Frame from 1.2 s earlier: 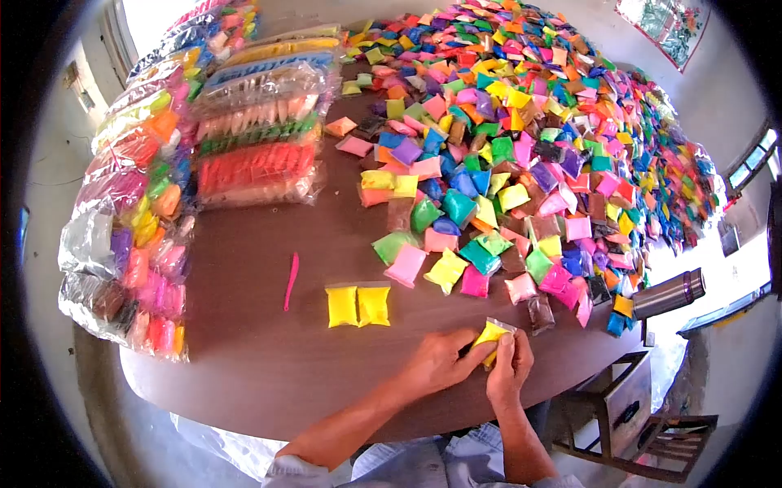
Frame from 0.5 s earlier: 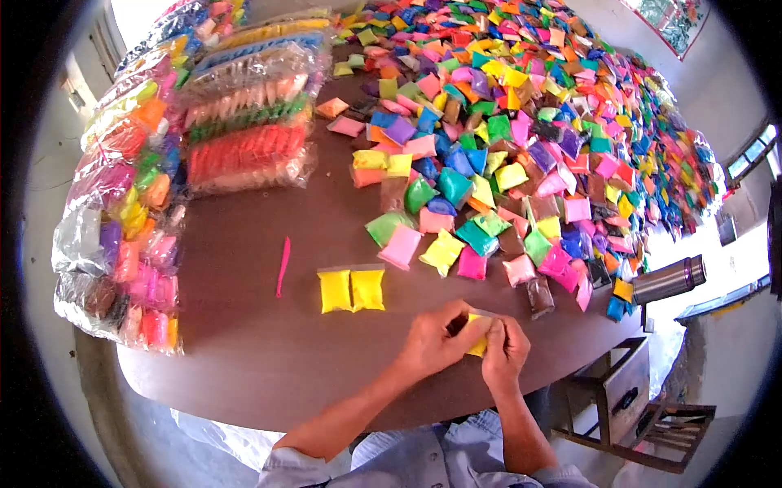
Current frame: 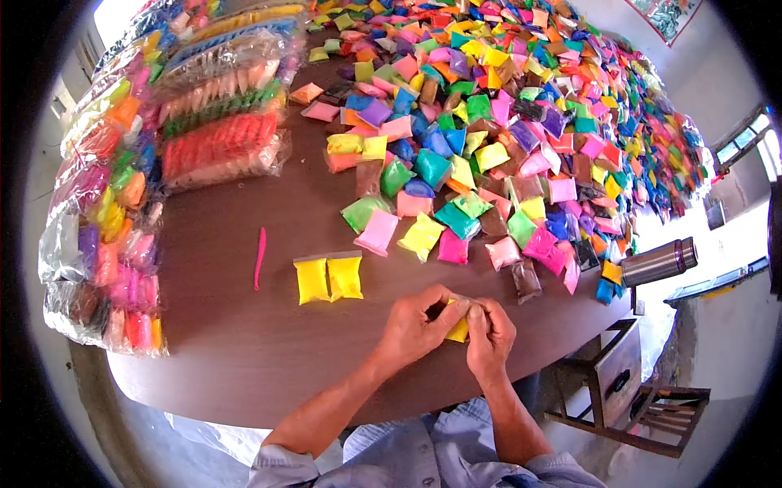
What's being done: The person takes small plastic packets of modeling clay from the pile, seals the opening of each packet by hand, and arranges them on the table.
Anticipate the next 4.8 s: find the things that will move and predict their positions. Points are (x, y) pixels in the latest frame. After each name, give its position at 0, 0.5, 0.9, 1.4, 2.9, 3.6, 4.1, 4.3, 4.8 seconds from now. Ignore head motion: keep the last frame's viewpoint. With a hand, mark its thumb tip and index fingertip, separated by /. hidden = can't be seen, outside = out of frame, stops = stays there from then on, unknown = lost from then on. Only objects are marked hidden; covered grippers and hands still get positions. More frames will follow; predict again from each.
yellow clay packet: (458, 322) (459, 320) (455, 322) (462, 313) (478, 302) (483, 299) (476, 302) (474, 306) (467, 311)
left hand: (459, 306)/(456, 306) (457, 302)/(453, 302) (459, 307)/(453, 306) (458, 306)/(448, 310) (473, 324)/(453, 319) (466, 315)/(452, 314) (466, 311)/(454, 309) (464, 314)/(452, 311) (460, 309)/(453, 308)
right hand: (474, 308)/(468, 308) (478, 307)/(468, 306) (471, 308)/(464, 301) (478, 306)/(470, 302) (494, 302)/(483, 300) (494, 301)/(482, 302) (481, 308)/(473, 302) (486, 306)/(477, 299) (479, 308)/(474, 301)

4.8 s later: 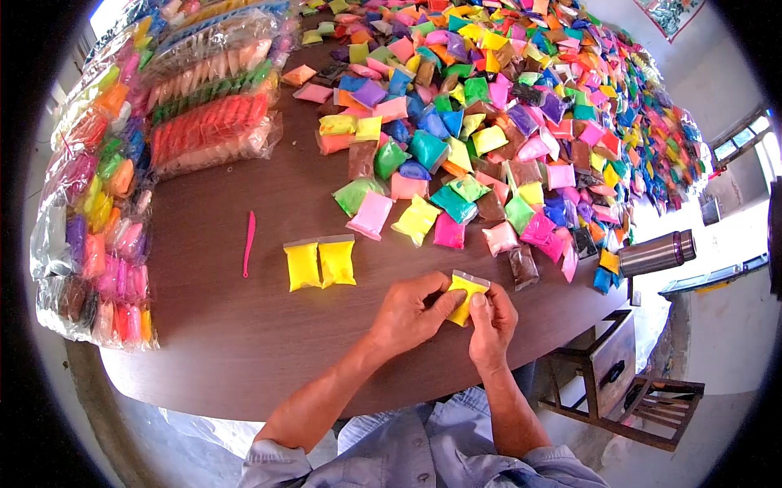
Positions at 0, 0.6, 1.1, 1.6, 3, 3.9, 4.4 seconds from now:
yellow clay packet: (464, 298) (460, 301) (456, 308) (459, 300) (449, 325) (452, 338) (439, 344)
left hand: (457, 296)/(450, 295) (458, 294)/(452, 288) (456, 291)/(452, 292) (462, 301)/(449, 297) (446, 355)/(439, 343) (435, 360)/(422, 343) (426, 346)/(416, 341)
right hand: (476, 294)/(471, 287) (474, 294)/(468, 288) (471, 295)/(466, 290) (481, 293)/(472, 289) (470, 315)/(467, 304) (470, 320)/(469, 314) (460, 330)/(459, 327)

